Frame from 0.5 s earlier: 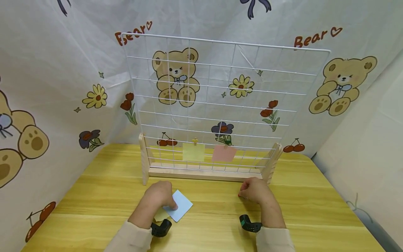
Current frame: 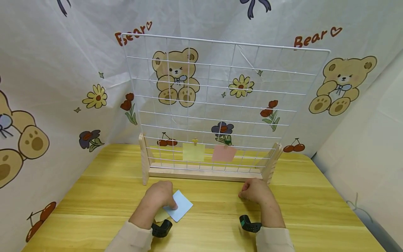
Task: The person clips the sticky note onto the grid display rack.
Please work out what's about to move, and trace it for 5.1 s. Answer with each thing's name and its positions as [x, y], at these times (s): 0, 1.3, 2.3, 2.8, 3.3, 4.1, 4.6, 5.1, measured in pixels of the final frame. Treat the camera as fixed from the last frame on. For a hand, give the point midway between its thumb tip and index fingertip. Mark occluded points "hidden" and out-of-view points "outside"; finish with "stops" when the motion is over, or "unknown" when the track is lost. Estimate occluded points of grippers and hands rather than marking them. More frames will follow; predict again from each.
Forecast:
blue sticky note: [178, 206] [181, 206] [186, 196] [187, 190] [189, 185] [188, 168] [184, 158] [172, 146]
left hand: [174, 206] [176, 199] [181, 190] [182, 186] [183, 181] [181, 166] [176, 158] [164, 148]

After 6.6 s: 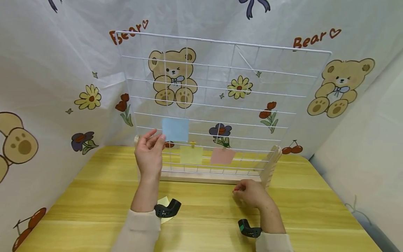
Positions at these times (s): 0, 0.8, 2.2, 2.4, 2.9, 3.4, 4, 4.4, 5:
wooden clip with red heart: [234, 194] [225, 189] [188, 138] [185, 132] [180, 118] stops
right hand: [238, 194] [226, 188] [193, 138] [189, 131] [182, 116] [180, 116] [180, 116] [180, 114] [182, 112]

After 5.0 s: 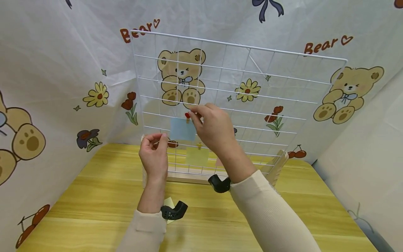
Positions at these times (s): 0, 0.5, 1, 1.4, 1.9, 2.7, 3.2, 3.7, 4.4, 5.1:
yellow sticky note: [169, 204] [169, 204] [169, 204] [169, 204] [169, 204] [169, 204] [166, 212] [167, 213] [171, 216] [175, 216]
left hand: [166, 135] [167, 136] [167, 136] [166, 137] [171, 137] [190, 164] [161, 207] [159, 205] [164, 209] [168, 207]
right hand: [192, 114] [193, 136] [191, 159] [199, 176] [238, 180] [254, 191] [252, 192] stops

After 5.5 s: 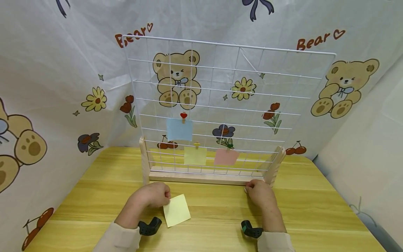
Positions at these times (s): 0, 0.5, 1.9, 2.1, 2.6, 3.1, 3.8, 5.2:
yellow sticky note: [176, 211] [177, 210] [182, 203] [183, 200] [188, 190] [192, 177] [202, 150] [217, 135]
left hand: [169, 204] [170, 203] [174, 199] [175, 196] [180, 187] [183, 176] [189, 156] [207, 145]

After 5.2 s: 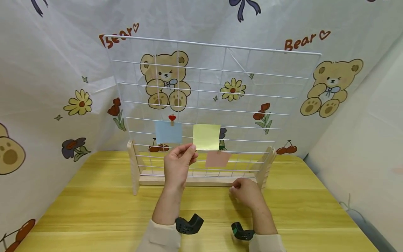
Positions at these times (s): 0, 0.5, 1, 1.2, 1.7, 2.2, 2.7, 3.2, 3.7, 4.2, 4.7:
wooden clip with pale heart: [232, 189] [229, 188] [225, 183] [223, 182] [217, 176] [215, 155] [213, 129] [209, 125] stops
right hand: [235, 190] [231, 186] [228, 180] [227, 179] [222, 175] [220, 154] [218, 127] [212, 123] stops

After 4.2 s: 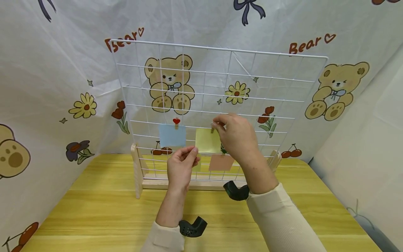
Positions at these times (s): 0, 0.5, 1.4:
right hand: [216, 125] [217, 124] [225, 144]

